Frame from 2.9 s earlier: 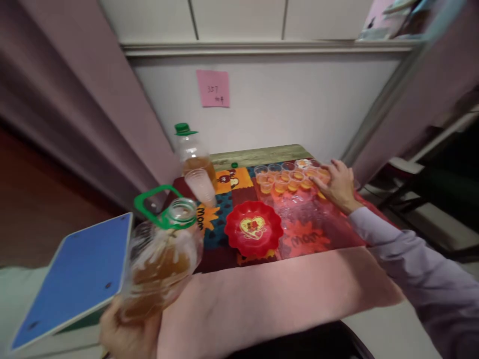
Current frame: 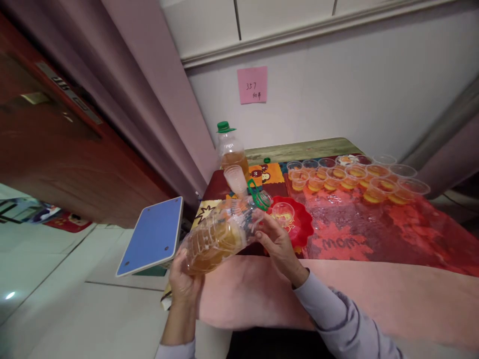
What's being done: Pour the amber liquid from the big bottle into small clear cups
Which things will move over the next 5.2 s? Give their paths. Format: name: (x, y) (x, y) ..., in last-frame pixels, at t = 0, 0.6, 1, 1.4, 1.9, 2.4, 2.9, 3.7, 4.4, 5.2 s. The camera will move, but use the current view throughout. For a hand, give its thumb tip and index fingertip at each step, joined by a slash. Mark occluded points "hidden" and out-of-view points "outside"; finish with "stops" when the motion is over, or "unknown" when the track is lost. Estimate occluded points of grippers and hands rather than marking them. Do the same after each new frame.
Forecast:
left hand: (187, 248)/(191, 238) (184, 243)/(181, 234) (186, 237)/(180, 231) (188, 237)/(178, 228) stops
right hand: (254, 233)/(254, 212) (258, 233)/(256, 218) (261, 230)/(257, 215) (262, 229)/(257, 214) stops

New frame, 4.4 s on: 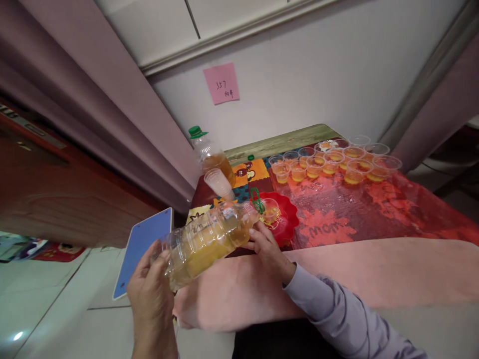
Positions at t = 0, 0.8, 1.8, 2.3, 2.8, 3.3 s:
left hand: (170, 249)/(161, 243) (170, 250)/(159, 243) (171, 249)/(161, 244) (174, 251)/(175, 243) (173, 262)/(177, 260) (173, 263)/(177, 261)
right hand: (248, 228)/(243, 215) (248, 228)/(243, 215) (247, 228)/(243, 215) (251, 227)/(247, 211) (239, 246)/(231, 231) (260, 216)/(260, 204)

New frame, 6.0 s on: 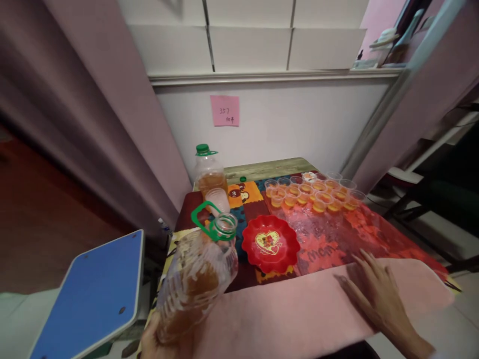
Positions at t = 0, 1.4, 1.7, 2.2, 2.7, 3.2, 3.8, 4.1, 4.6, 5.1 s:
large open plastic bottle with green handle: (196, 276) (202, 279) (199, 276) (203, 280) (202, 278) (197, 279) (194, 277) (199, 274) (207, 273) (207, 277)
small clear plastic cup: hidden hidden hidden (216, 204) (219, 199) (272, 232) stops
left hand: (159, 310)/(168, 312) (155, 316)/(165, 305) (156, 314)/(166, 304) (155, 316)/(166, 306) (154, 316)/(166, 305) (153, 313)/(165, 298) (155, 309)/(165, 294) (156, 310)/(166, 298) (165, 301)/(171, 287) (161, 299)/(153, 283)
right hand: (344, 275)/(348, 256) (334, 257)/(325, 242) (238, 208)/(235, 206) (219, 205)/(221, 209) (224, 202)/(224, 201) (279, 234)/(279, 238) (301, 231)/(302, 223) (276, 258)/(271, 244) (257, 276)/(246, 240) (255, 280)/(246, 240)

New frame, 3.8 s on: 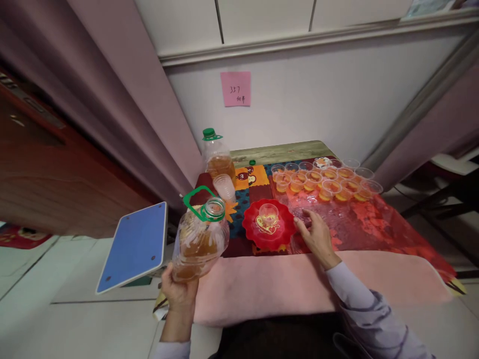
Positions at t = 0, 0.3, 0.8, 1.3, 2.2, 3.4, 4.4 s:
large open plastic bottle with green handle: (201, 242) (204, 241) (208, 241) (208, 244) (213, 239) stops
left hand: (171, 260)/(178, 251) (171, 261)/(179, 254) (177, 256)/(182, 247) (173, 254)/(168, 243) (175, 243)/(167, 236) (182, 238)/(169, 231) (182, 239)/(169, 233)
right hand: (297, 217)/(301, 210) (265, 238)/(264, 225) (246, 249)/(242, 220) (245, 252)/(243, 219) (249, 243)/(246, 219) (252, 239)/(246, 222) (253, 239)/(246, 222)

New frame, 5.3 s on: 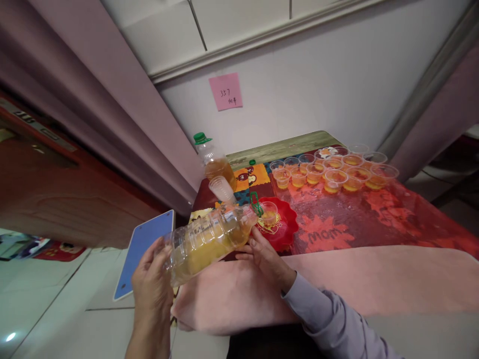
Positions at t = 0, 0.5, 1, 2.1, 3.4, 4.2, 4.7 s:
large open plastic bottle with green handle: (210, 243) (210, 244) (211, 243) (209, 240) hidden (198, 240) (201, 242)
small clear plastic cup: (269, 213) (269, 213) (269, 213) (269, 213) (266, 214) (315, 183) (298, 181)
left hand: (173, 243)/(165, 239) (175, 243)/(166, 239) (175, 243)/(166, 239) (178, 257)/(181, 256) unknown
right hand: (248, 239)/(243, 222) (249, 238)/(243, 223) (249, 238)/(244, 222) (254, 241)/(244, 221) (262, 220)/(263, 195) (309, 183)/(319, 164) (292, 178)/(296, 167)

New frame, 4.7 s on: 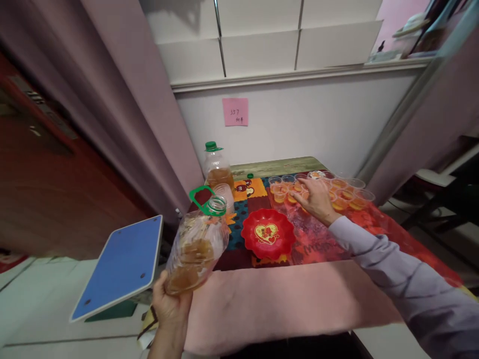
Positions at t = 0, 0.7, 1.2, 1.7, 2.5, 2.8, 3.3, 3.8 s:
large open plastic bottle with green handle: (197, 249) (202, 250) (201, 249) (198, 247) (198, 248) (204, 248) (206, 248) (210, 246)
small clear plastic cup: (295, 196) (310, 202) stops
small clear plastic cup: hidden (220, 193) (226, 178) (266, 226) stops
left hand: (166, 269)/(171, 264) (165, 272)/(175, 263) (165, 271)/(175, 261) (165, 270)/(174, 261) (167, 268)/(172, 263) (169, 266)/(173, 257) (164, 258)/(158, 248) (170, 251)/(159, 243)
right hand: (291, 192)/(294, 183) (224, 198)/(223, 199) (232, 181)/(230, 181) (272, 229)/(270, 232) (234, 250)/(234, 229) (242, 251)/(240, 225) (238, 257)/(242, 225) (239, 252)/(243, 224)

